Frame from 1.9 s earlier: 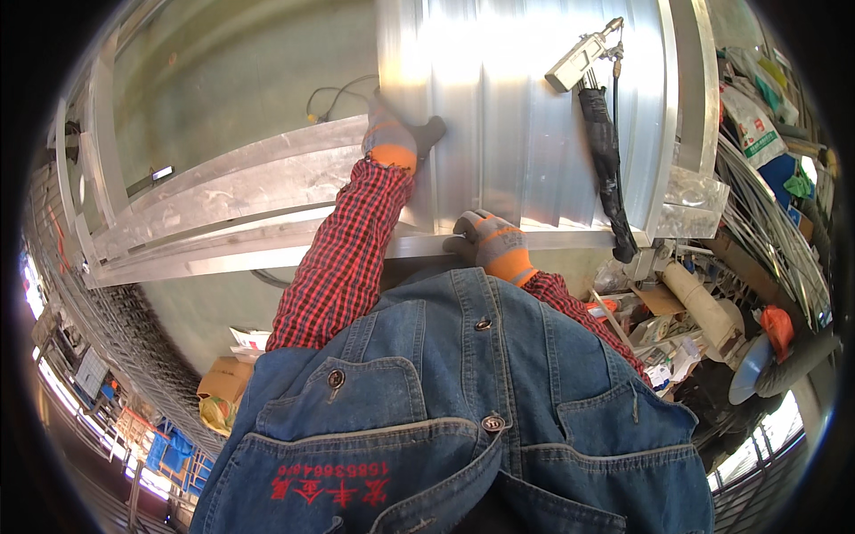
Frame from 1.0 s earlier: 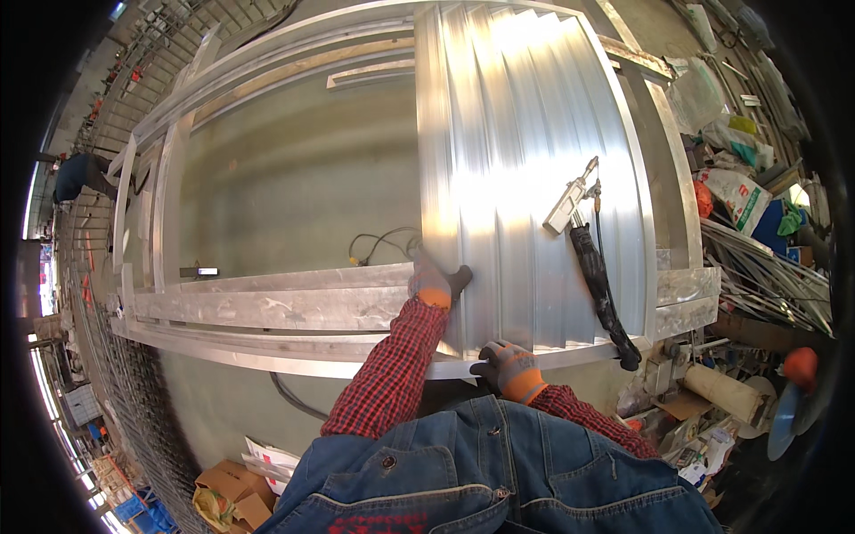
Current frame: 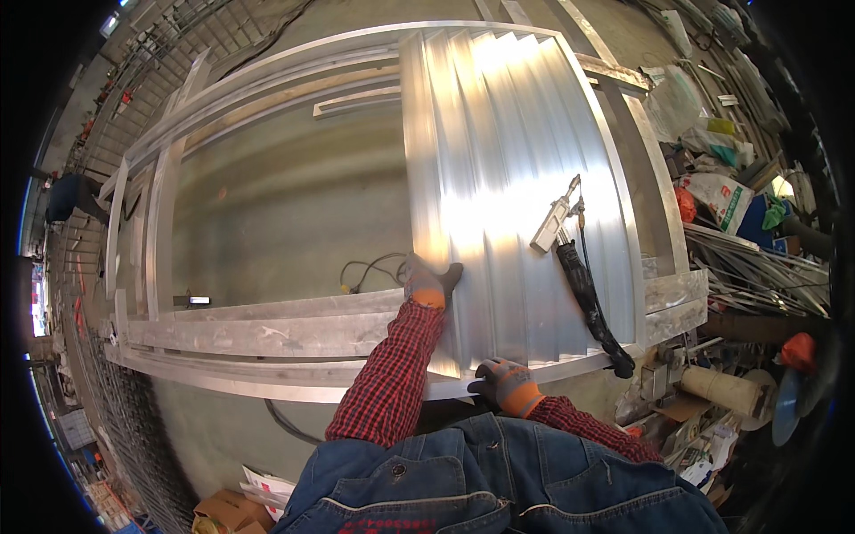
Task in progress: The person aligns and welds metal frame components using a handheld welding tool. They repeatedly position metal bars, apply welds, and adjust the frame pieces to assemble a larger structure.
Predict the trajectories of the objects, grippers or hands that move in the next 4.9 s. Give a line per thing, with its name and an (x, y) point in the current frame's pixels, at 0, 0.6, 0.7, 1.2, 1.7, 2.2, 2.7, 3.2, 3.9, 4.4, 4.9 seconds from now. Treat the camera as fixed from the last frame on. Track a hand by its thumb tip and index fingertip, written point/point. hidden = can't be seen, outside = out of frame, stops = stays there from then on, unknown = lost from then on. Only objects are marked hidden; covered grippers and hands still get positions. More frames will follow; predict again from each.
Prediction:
aluminium louver slat: (423, 200) (422, 198) (424, 196) (422, 193) (419, 189) (416, 185) (422, 196) (426, 181) (421, 153) stops
left hand: (458, 268)/(416, 256) (457, 268)/(410, 258) (455, 268)/(414, 259) (454, 271)/(416, 256) (453, 279)/(414, 268) (448, 283)/(401, 271) (452, 278)/(411, 267) (460, 282)/(420, 272) (465, 294)/(420, 283) (466, 308)/(414, 293) (462, 297)/(418, 287)
right hand: (470, 389)/(481, 375) (468, 390)/(478, 377) (474, 382)/(481, 367) (626, 172)/(633, 172) (616, 182)/(617, 200) (618, 183)/(618, 195) (620, 180)/(618, 196) (602, 111)/(615, 97) outside (443, 26)/(449, 15) (357, 91)/(352, 72)

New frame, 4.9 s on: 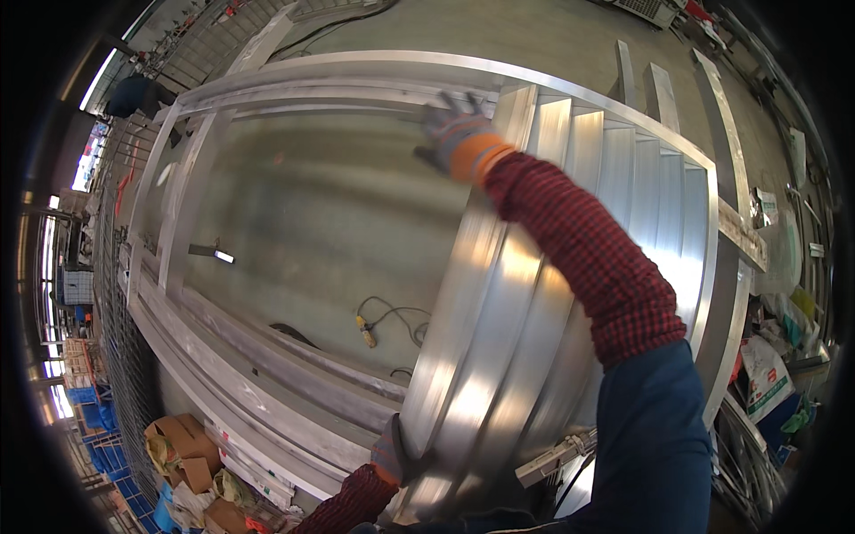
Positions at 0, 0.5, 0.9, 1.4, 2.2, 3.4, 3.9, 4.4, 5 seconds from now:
handheld welding gun: (553, 462) (553, 462) (553, 462) (553, 462) (553, 462) (553, 462) (553, 462) (569, 457) (585, 441)
aluminium louver slat: (470, 260) (471, 268) (456, 314) (434, 361) (439, 372) (424, 414) (427, 411) (417, 425) (417, 425)
left hand: (436, 454)/(403, 417) (438, 447)/(411, 414) (443, 443)/(407, 402) (444, 428)/(413, 393) (455, 425)/(417, 385) (377, 488)/(374, 477) (379, 488)/(377, 475) (271, 420)/(260, 409) (290, 412)/(266, 394)
right hand: (419, 154)/(424, 117) (457, 167)/(472, 134) (631, 249)/(634, 212) (551, 491)/(578, 471) (548, 464)/(587, 439) (404, 506)/(407, 509) (409, 504)/(412, 503) (556, 474)/(582, 460) (562, 464)/(599, 438)

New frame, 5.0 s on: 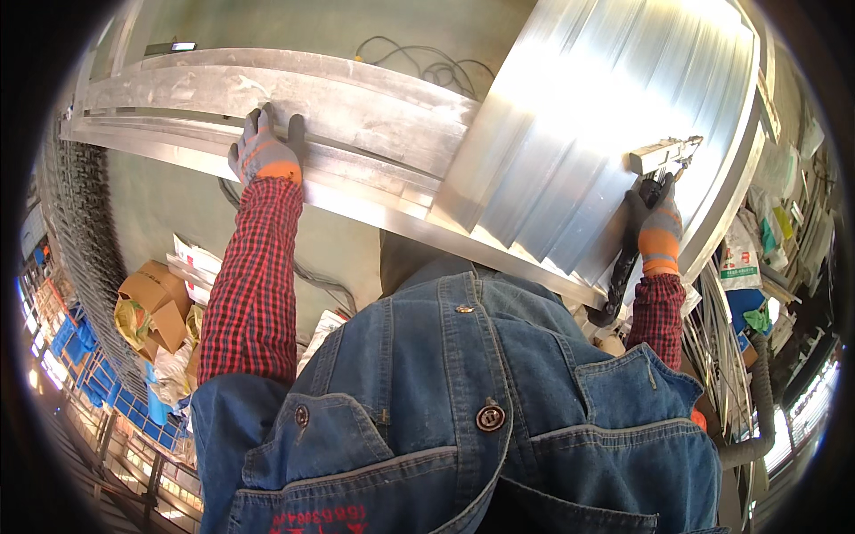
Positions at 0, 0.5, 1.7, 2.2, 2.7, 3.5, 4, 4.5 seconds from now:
handheld welding gun: (657, 171) (711, 223) (537, 229) (530, 227) (534, 228) (539, 233) (545, 235) (553, 238)
right hand: (634, 192)/(667, 174) (687, 224)/(686, 223) (545, 254)/(539, 229) (540, 251)/(535, 229) (547, 253)/(528, 233) (551, 257)/(530, 234) (555, 262)/(535, 237) (559, 269)/(541, 241)

